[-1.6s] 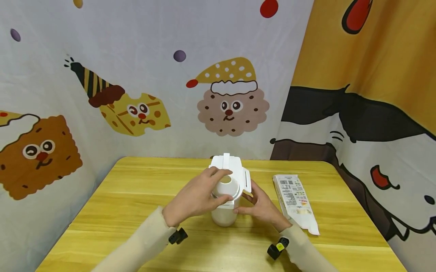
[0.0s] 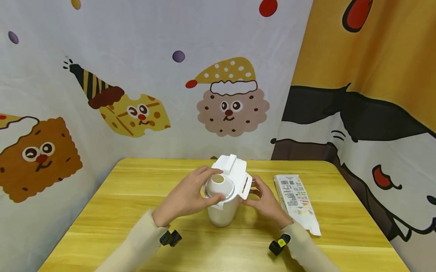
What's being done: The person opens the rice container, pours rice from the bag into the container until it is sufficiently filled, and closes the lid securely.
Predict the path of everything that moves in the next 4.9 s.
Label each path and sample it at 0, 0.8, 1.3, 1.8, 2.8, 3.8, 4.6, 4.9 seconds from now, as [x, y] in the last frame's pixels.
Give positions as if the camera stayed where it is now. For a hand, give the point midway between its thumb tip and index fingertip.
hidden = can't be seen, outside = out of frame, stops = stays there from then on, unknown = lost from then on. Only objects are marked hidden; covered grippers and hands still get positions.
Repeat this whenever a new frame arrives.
left hand: [225, 186] [223, 185] [222, 184] [217, 181] [216, 178] [212, 176] stops
right hand: [242, 189] [243, 180] [244, 181] [244, 185] [245, 181] [248, 191] [246, 181] [246, 182]

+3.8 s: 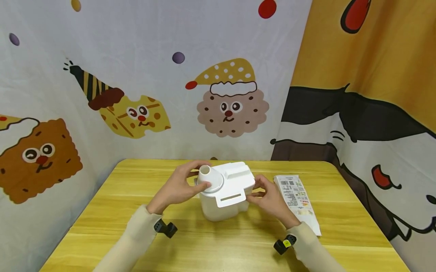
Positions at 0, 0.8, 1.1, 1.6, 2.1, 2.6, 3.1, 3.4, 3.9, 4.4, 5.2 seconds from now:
left hand: [212, 176] [212, 174] [211, 173] [210, 170] [209, 166] [210, 166] [213, 173] [219, 179] [227, 193] [226, 201] [223, 199]
right hand: [248, 191] [246, 181] [246, 182] [246, 187] [244, 191] stops

